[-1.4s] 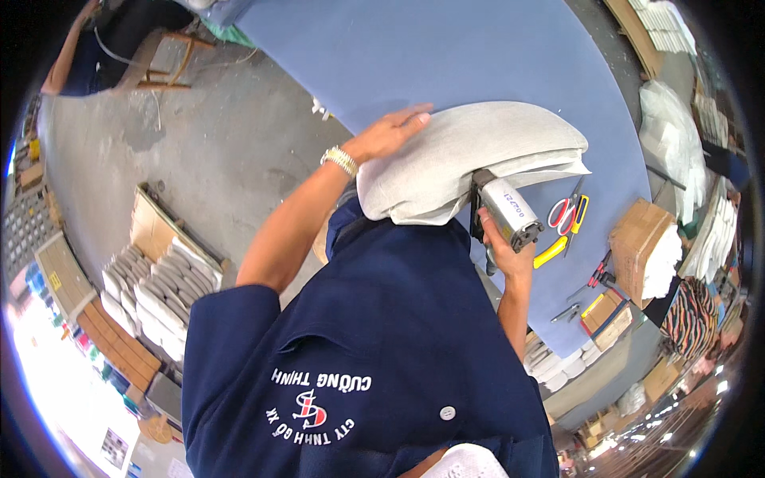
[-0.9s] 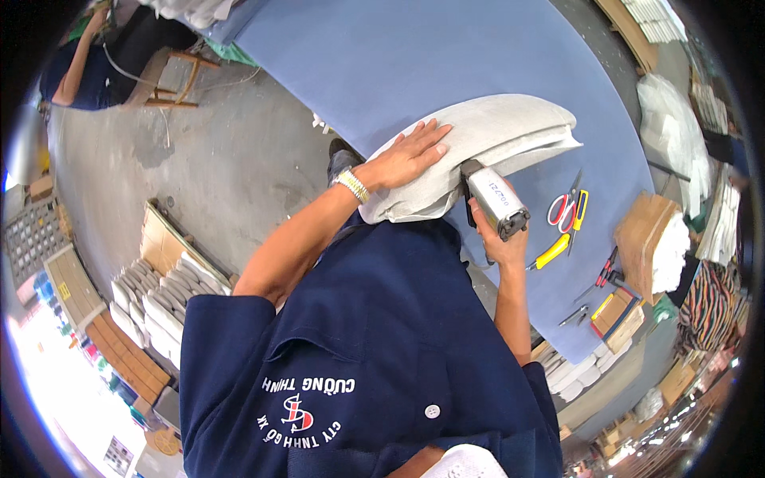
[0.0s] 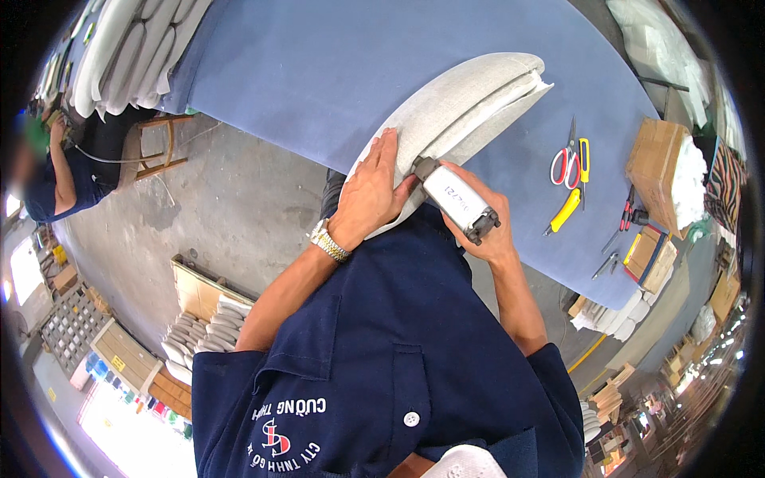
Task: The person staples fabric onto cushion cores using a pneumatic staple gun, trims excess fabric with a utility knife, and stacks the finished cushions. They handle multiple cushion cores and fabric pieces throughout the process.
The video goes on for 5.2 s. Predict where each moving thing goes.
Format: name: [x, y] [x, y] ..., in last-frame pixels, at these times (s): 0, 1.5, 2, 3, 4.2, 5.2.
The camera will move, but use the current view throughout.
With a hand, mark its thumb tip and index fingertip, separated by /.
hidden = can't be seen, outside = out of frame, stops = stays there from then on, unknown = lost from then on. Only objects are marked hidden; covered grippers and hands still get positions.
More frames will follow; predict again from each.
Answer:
grey upholstered cushion: [445, 119] [439, 126] stops
silver pneumatic staple gun: [455, 200] [450, 219] [450, 210] [450, 211] [445, 212] [438, 220]
left hand: [408, 180]/[388, 128] [402, 192]/[394, 133] [413, 202]/[401, 123] [405, 195]/[387, 143] [403, 214]/[391, 140] [399, 202]/[378, 149]
right hand: [446, 211]/[444, 164] [437, 228]/[438, 182] [439, 223]/[436, 175] [439, 225]/[432, 178] [432, 225]/[427, 182] [428, 227]/[421, 187]

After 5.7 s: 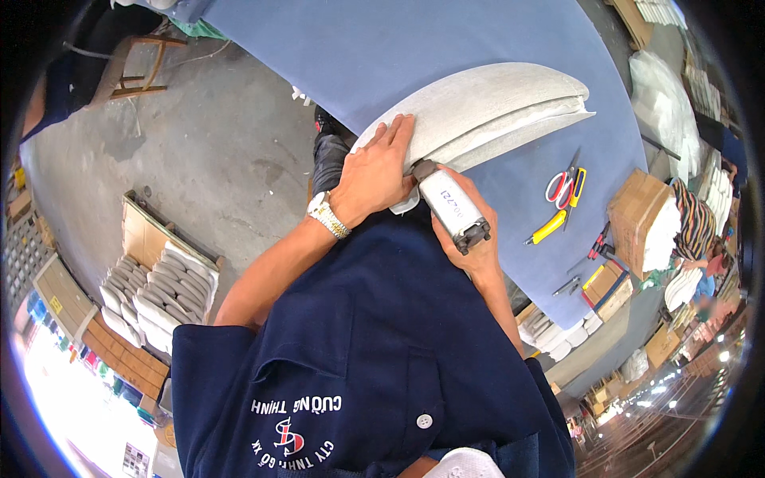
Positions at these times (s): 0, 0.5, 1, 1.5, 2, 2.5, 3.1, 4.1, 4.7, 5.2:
grey upholstered cushion: [472, 115] [469, 116] [468, 117] [473, 112] [471, 116] [462, 101] stops
silver pneumatic staple gun: [452, 206] [447, 197] [445, 210] [438, 204] [429, 206] [454, 180] [429, 200] [429, 201] [424, 217] [504, 202]
left hand: [407, 178]/[407, 115] [410, 175]/[395, 115] [403, 181]/[397, 121] [391, 173]/[390, 114] [386, 176]/[387, 116] [400, 180]/[381, 120] [380, 176]/[377, 117] [384, 174]/[370, 116] [382, 194]/[376, 128] [402, 177]/[364, 117]
right hand: [434, 215]/[443, 165] [429, 209]/[442, 161] [431, 218]/[437, 173] [424, 213]/[432, 169] [416, 218]/[423, 167] [437, 200]/[435, 153] [417, 208]/[419, 164] [416, 209]/[415, 166] [415, 221]/[409, 174] [484, 215]/[497, 186]

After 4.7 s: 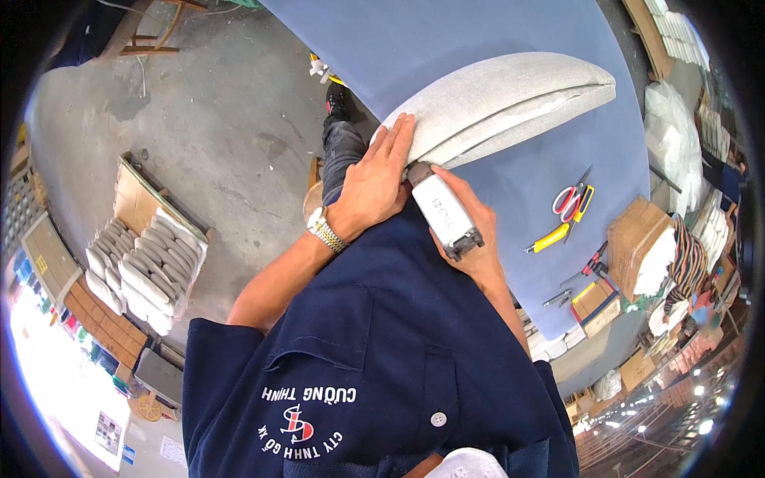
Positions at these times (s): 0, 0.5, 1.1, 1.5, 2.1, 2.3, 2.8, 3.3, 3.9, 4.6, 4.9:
grey upholstered cushion: [490, 108] [497, 108] [492, 118] [478, 90] [456, 90] [449, 88] [452, 91] [449, 96] [476, 19] [496, 88] [500, 82]
silver pneumatic staple gun: [443, 212] [516, 209] [511, 185] stops
left hand: [400, 182]/[407, 115] [426, 168]/[397, 102] [419, 180]/[410, 124] [372, 118]/[395, 72] [358, 116]/[336, 86] [352, 116]/[329, 93] [356, 114]/[353, 107] [344, 103]/[350, 112] outside [498, 52]/[480, 55] [546, 29]/[526, 11]
right hand: [434, 214]/[437, 166] [496, 218]/[511, 192] [582, 346]/[613, 323] outside [608, 471]/[604, 458] [616, 474]/[609, 460] [670, 430]/[664, 426] [464, 44]/[476, 50] [533, 67]/[496, 58] [545, 208]/[556, 211] [529, 217]/[538, 226]

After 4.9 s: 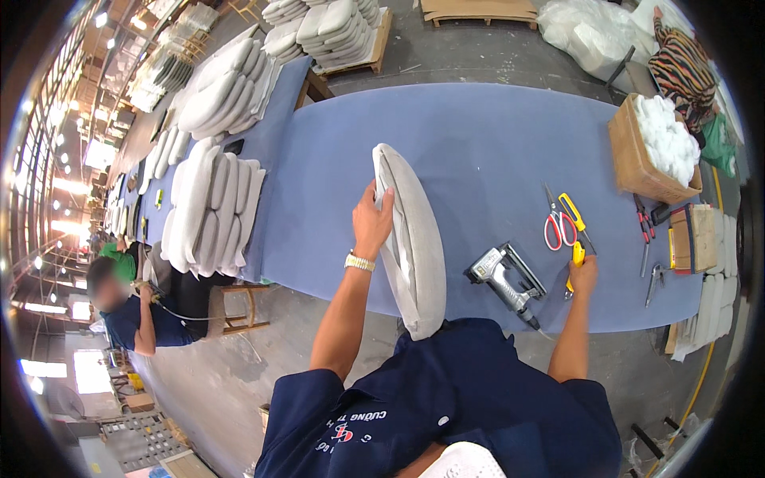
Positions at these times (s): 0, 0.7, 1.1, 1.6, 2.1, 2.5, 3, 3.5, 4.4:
grey upholstered cushion: [410, 241] [413, 219] [414, 217] [412, 208] [414, 210] [415, 211] [416, 214] [415, 217] [410, 216]
yellow utility knife: [576, 263] [549, 177] [440, 121] [401, 126] [388, 133] [387, 140] [392, 145] [399, 152] [430, 189]
left hand: [387, 189]/[378, 186] [372, 152]/[361, 144] [398, 158]/[381, 157] [392, 155]/[391, 163] [390, 156]/[392, 167] [391, 156]/[393, 164] [391, 155]/[392, 165] [387, 155]/[389, 164] [378, 153]/[378, 161]
right hand: [569, 264]/[583, 260] [552, 190]/[554, 181] [448, 145]/[444, 131] [409, 148]/[407, 135] [400, 153]/[399, 139] [401, 157]/[397, 144] [404, 162]/[401, 148] [407, 169]/[405, 155] [422, 201]/[421, 185]

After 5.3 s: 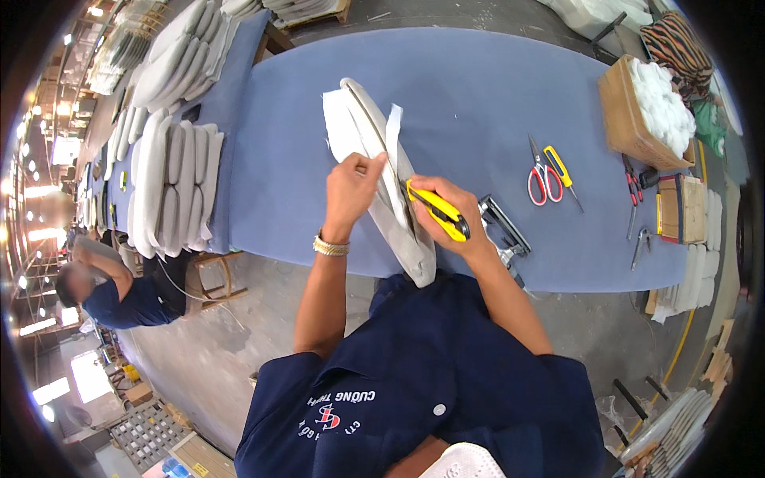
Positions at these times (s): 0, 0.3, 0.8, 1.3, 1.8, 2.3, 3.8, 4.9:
grey upholstered cushion: [382, 182] [394, 182] [396, 179] [392, 179] [393, 187] [390, 184] [403, 184] [398, 182]
yellow utility knife: [439, 210] [446, 214] [457, 221] [468, 255] [464, 252] [457, 257] [470, 280] [475, 298]
strip of excess fabric: [392, 141] [404, 146] [413, 155] [415, 157] [417, 182] [413, 184] [420, 169] [416, 165]
left hand: [386, 158]/[373, 169] [411, 161]/[391, 161] [405, 152]/[399, 163] [405, 176]/[399, 178] [410, 277]/[411, 269] [414, 210]/[401, 209] [412, 184]/[398, 200] [439, 203]/[424, 214]
right hand: [417, 203]/[419, 185] [429, 199]/[430, 181] [434, 207]/[435, 189] [442, 243]/[443, 225] [444, 241]/[441, 224] [436, 244]/[437, 227] [450, 266]/[451, 251] [451, 288]/[451, 272]

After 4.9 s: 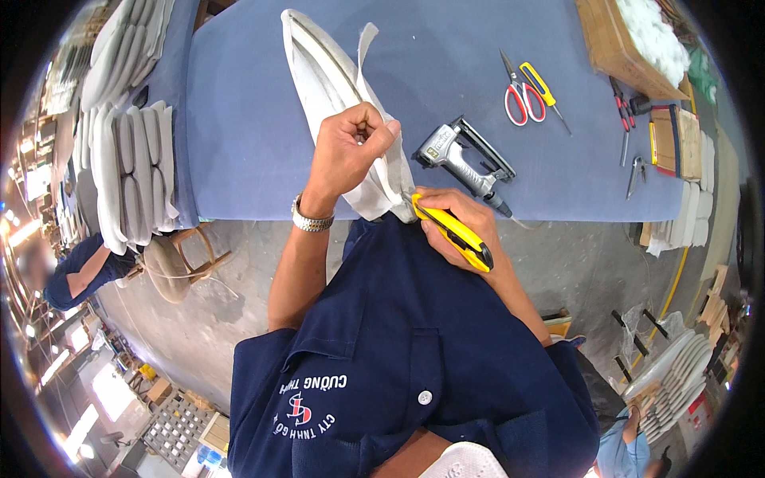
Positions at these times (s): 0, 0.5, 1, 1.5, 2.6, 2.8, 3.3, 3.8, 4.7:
grey upholstered cushion: [349, 110] [347, 111] [351, 111] [347, 113] [338, 124] [326, 136] [313, 150] stops
silver pneumatic staple gun: [464, 159] [464, 159] [464, 159] [464, 159] [464, 159] [464, 159] [453, 154] [449, 167] [449, 167]
yellow utility knife: [453, 233] [454, 228] [465, 220] [455, 214] [519, 146] [529, 150] [507, 161] stops
strip of excess fabric: [363, 86] [386, 127] [407, 144] [400, 148] [370, 145] [344, 150] [339, 156] [375, 170] [281, 286]
left hand: [398, 125]/[382, 141] [398, 158]/[377, 143] [409, 149]/[399, 157] [389, 137]/[380, 159] [350, 137]/[345, 160] [302, 162]/[310, 177] [327, 183]/[331, 182] [368, 189]/[371, 173] [290, 290]/[285, 282]
right hand: [426, 223]/[424, 204] [425, 221]/[421, 201] [431, 214]/[430, 194] [423, 206]/[423, 183] [501, 144]/[511, 146] [525, 141]/[537, 141] [470, 173]/[482, 154] [426, 131]/[416, 101] [301, 297]/[290, 286]

